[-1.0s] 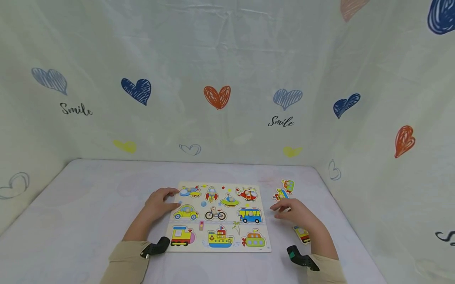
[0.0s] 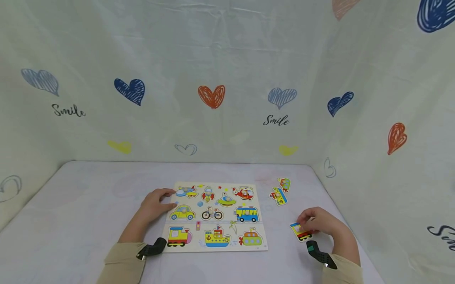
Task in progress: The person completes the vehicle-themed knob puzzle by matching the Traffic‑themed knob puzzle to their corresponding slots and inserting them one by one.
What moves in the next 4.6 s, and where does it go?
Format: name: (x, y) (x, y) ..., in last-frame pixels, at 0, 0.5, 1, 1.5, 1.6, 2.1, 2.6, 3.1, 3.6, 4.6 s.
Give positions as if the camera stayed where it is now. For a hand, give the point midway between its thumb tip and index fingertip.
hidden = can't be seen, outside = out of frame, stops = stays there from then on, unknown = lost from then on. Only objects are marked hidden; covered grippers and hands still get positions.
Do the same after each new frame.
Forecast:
train puzzle piece: (301, 230) (299, 229) (298, 228) (290, 225) (286, 225) (270, 225) (255, 228) (237, 227) (218, 233) (181, 236)
right hand: (299, 229) (298, 229) (300, 231) (291, 226) (286, 225) (269, 226) (252, 229) (234, 230) (215, 238) (178, 237)

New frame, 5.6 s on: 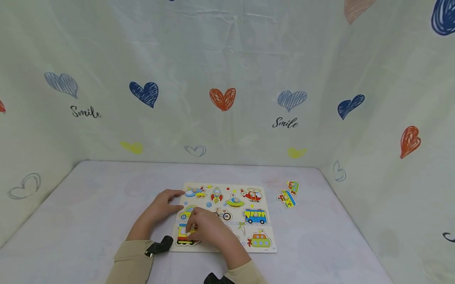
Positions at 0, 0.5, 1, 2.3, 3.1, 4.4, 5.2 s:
right hand: (183, 239) (183, 241) (185, 242) (231, 202) (280, 198) (284, 200) (285, 202)

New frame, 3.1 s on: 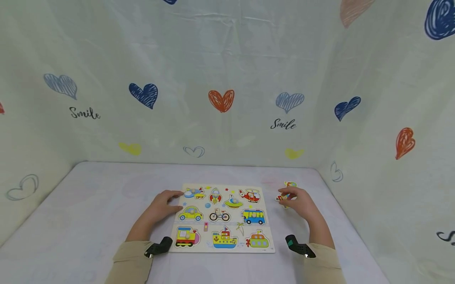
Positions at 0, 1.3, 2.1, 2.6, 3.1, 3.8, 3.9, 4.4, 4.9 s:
ship puzzle piece: (283, 200) (284, 200) (284, 200) (277, 206) (260, 209) (233, 222) (231, 224) (227, 230) (225, 235)
right hand: (278, 198) (282, 201) (283, 202) (275, 205) (259, 206) (229, 222) (227, 223) (222, 232) (219, 238)

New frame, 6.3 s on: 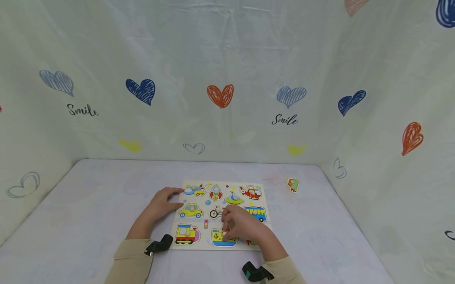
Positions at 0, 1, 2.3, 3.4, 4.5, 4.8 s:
right hand: (220, 241) (227, 230) (295, 187) stops

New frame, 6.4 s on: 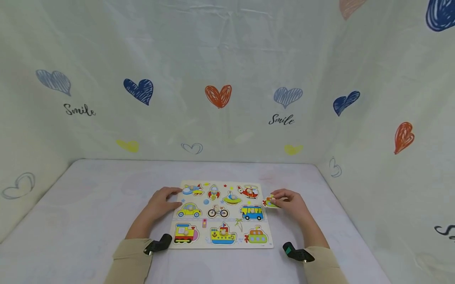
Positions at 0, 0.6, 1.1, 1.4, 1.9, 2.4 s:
submarine puzzle piece: (272, 203) (261, 222) (256, 232) (256, 234) stops
right hand: (270, 201) (259, 220) (254, 230) (253, 233) (255, 236) (254, 237)

